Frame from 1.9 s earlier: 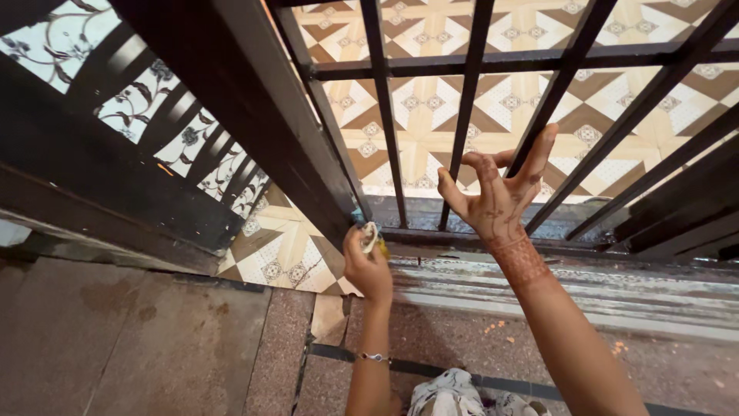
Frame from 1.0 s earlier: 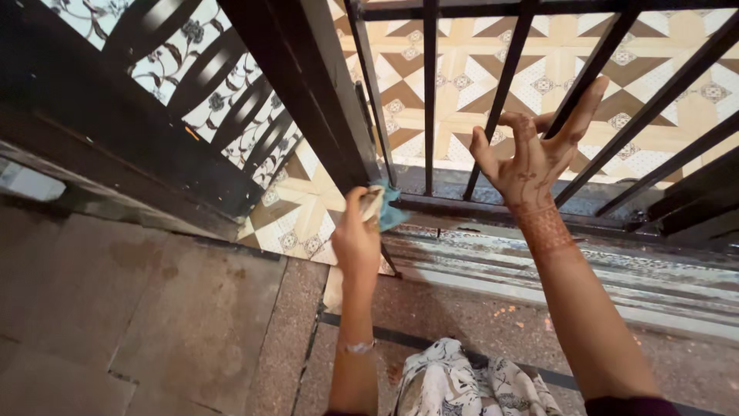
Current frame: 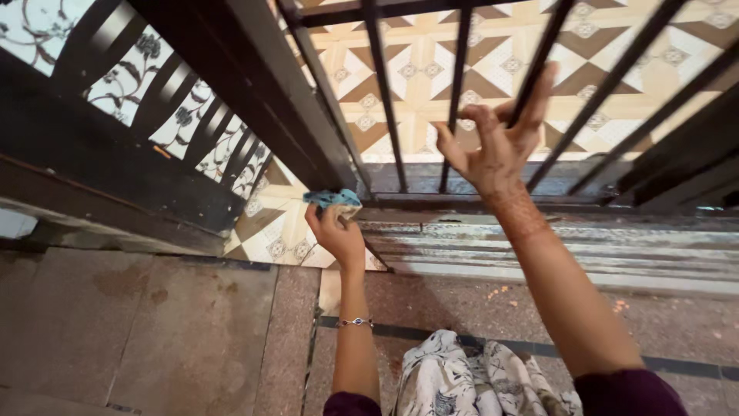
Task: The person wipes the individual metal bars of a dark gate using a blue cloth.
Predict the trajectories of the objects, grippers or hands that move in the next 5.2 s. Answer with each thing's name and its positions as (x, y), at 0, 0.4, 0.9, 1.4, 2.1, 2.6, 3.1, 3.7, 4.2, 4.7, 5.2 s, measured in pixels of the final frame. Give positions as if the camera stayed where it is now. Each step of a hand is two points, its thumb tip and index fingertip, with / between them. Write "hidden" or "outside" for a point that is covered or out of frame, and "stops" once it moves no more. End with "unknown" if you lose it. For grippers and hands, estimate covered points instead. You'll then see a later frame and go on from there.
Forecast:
blue cloth with cream and yellow strands: (336, 202) (375, 213) (452, 203) (464, 190) (402, 180) (476, 188) (529, 181) (528, 180) (534, 187) (592, 191) (560, 182)
left hand: (342, 220)/(339, 208) (389, 231)/(388, 215) (451, 218)/(449, 206) (429, 222)/(424, 207) (400, 226)/(402, 218) (445, 199)/(436, 172) (498, 148)/(537, 129) (517, 152)/(494, 128) (515, 147)/(493, 129) (516, 146)/(494, 126) (516, 138)/(496, 121)
right hand: (443, 121)/(471, 101) (430, 152)/(445, 136) (470, 239)/(452, 215) (450, 214)/(451, 191) (401, 211)/(401, 197) (461, 204)/(467, 194) (504, 196)/(517, 181) (512, 199)/(521, 189) (523, 212)/(523, 195) (594, 193)/(620, 188) (569, 206)/(574, 174)

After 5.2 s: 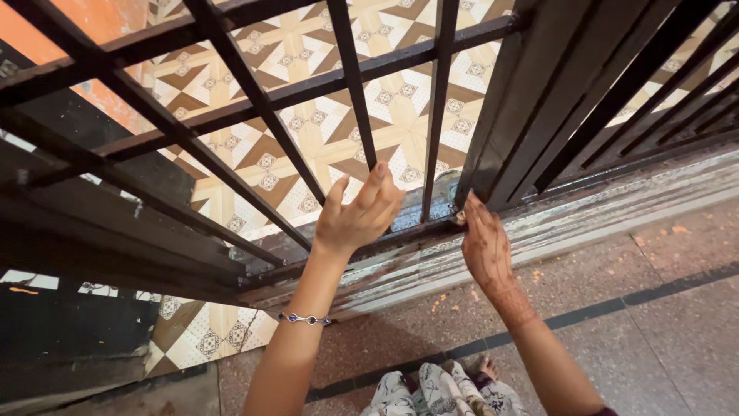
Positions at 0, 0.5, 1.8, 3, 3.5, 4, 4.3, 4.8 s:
blue cloth with cream and yellow strands: (458, 208) (458, 217) (538, 87) (470, 212) (505, 206) (528, 184) (523, 174) (509, 184)
left hand: (403, 191)/(382, 180) (389, 193)/(376, 180) (484, 134)/(475, 134) (482, 133)/(476, 137) (480, 136)/(476, 133) (471, 136)/(456, 145) (468, 140)/(447, 151) (562, 153)/(577, 114)
right hand: (473, 226)/(466, 198) (469, 227)/(464, 206) (505, 139)/(518, 104) (489, 223)/(467, 221) (528, 223)/(507, 218) (518, 206)/(530, 185) (525, 209)/(519, 180) (518, 220)/(510, 191)

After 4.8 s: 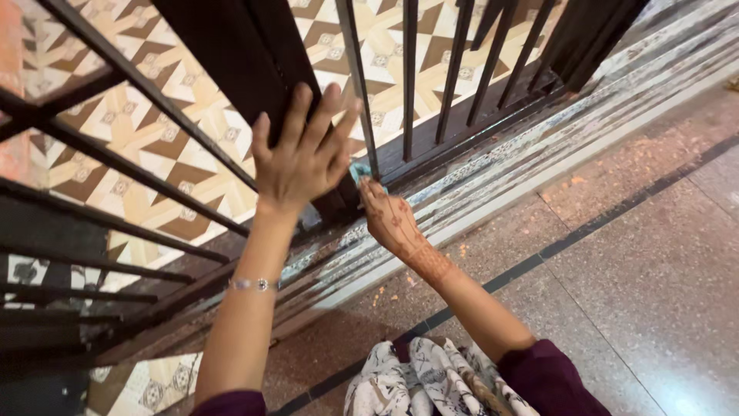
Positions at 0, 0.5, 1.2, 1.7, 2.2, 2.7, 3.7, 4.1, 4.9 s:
blue cloth with cream and yellow strands: (360, 173) (420, 86) (342, 42) (362, 100) (375, 156) (454, 81) (404, 154) (491, 45) (435, 106)
left hand: (350, 139)/(356, 101) (342, 142)/(339, 105) (338, 142)/(335, 116) (339, 142)/(336, 116) (327, 142)/(336, 119) (331, 137)/(338, 114) (336, 150)/(333, 148) (406, 125)/(401, 114) (420, 104)/(400, 103)
right hand: (377, 206)/(362, 180) (408, 128)/(430, 79) (323, 47)/(334, 41) (349, 107)/(358, 100) (359, 161)/(371, 147) (420, 107)/(478, 81) (399, 167)/(410, 150) (483, 81)/(500, 45) (431, 114)/(433, 104)

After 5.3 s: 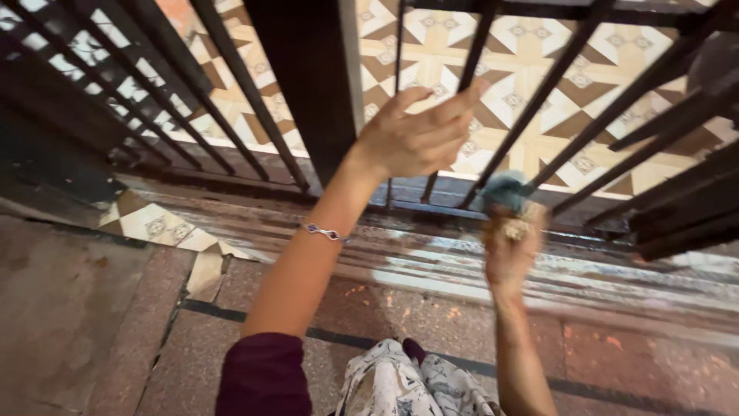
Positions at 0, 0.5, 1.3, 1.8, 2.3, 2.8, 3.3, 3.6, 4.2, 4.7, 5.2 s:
blue cloth with cream and yellow strands: (506, 202) (624, 106) (525, 188) (622, 203) (630, 163) (610, 173) (672, 232) outside (671, 177) (640, 237) outside
left hand: (456, 132)/(447, 134) (474, 141)/(470, 132) (472, 133)/(468, 128) (475, 131)/(476, 125) (474, 129)/(475, 125) (473, 132)/(471, 128) (481, 130)/(471, 134) (485, 129)/(469, 132) (485, 128)/(467, 132) (563, 189)/(574, 170) (615, 197)/(628, 150)
right hand: (501, 212)/(505, 211) (605, 137)/(654, 109) (527, 185)/(532, 186) (616, 226)/(611, 208) (625, 153)/(618, 145) (611, 173)/(608, 172) (660, 239)/(699, 235) outside (677, 173)/(680, 166) (642, 247)/(646, 244) outside

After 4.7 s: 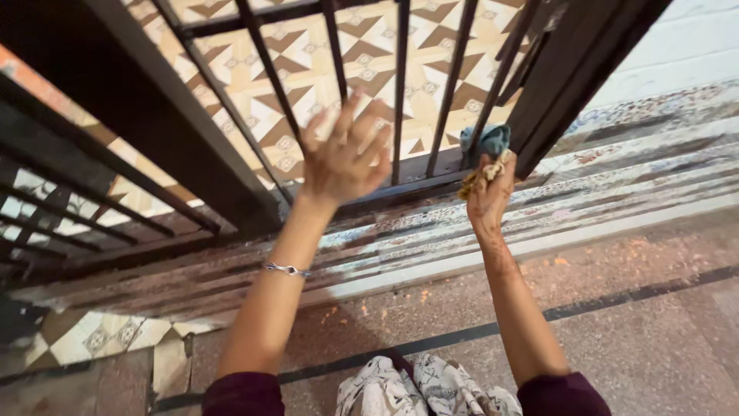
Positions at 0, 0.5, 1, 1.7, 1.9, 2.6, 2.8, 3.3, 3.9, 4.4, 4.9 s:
blue cloth with cream and yellow strands: (486, 153) (590, 31) (541, 35) (487, 135) (487, 139) (496, 168) (484, 162) (476, 159) (643, 55) (613, 33) (531, 136)
left hand: (393, 139)/(391, 120) (433, 129)/(419, 89) (421, 129)/(388, 128) (423, 123)/(387, 123) (424, 122)/(386, 125) (422, 119)/(393, 122) (422, 119)/(393, 125) (419, 122)/(395, 121) (421, 123)/(393, 128) (423, 123)/(400, 120) (412, 122)/(400, 126)
right hand: (489, 160)/(493, 156) (557, 50)/(626, 21) (527, 34)/(526, 48) (473, 131)/(480, 135) (472, 142)/(484, 141) (491, 188)/(507, 167) (486, 173)/(493, 148) (480, 182)/(484, 160) (616, 78)/(655, 63) (586, 67)/(592, 41) (518, 154)/(518, 139)

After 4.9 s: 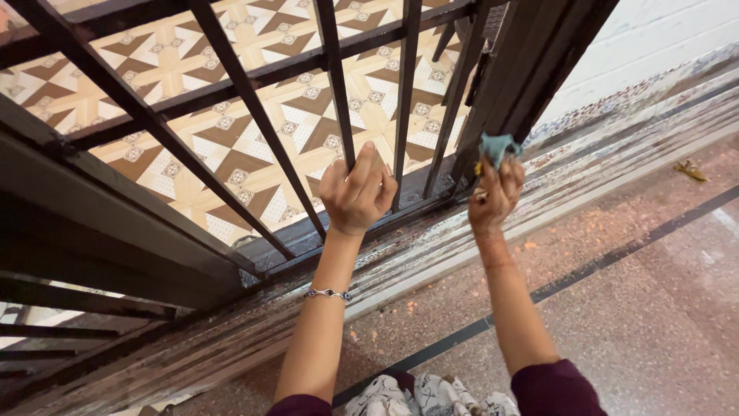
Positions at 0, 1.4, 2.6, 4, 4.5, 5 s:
blue cloth with cream and yellow strands: (497, 153) (390, 221) (446, 169) hidden hidden (401, 196)
left hand: (385, 168)/(373, 172) (334, 185)/(324, 166) (319, 178)/(314, 154) (342, 177)/(337, 155) stops
right hand: (487, 171)/(485, 157) (388, 239)/(382, 224) (438, 188)/(448, 168) (321, 262)/(316, 242) (329, 262)/(314, 247) (402, 219)/(397, 213)

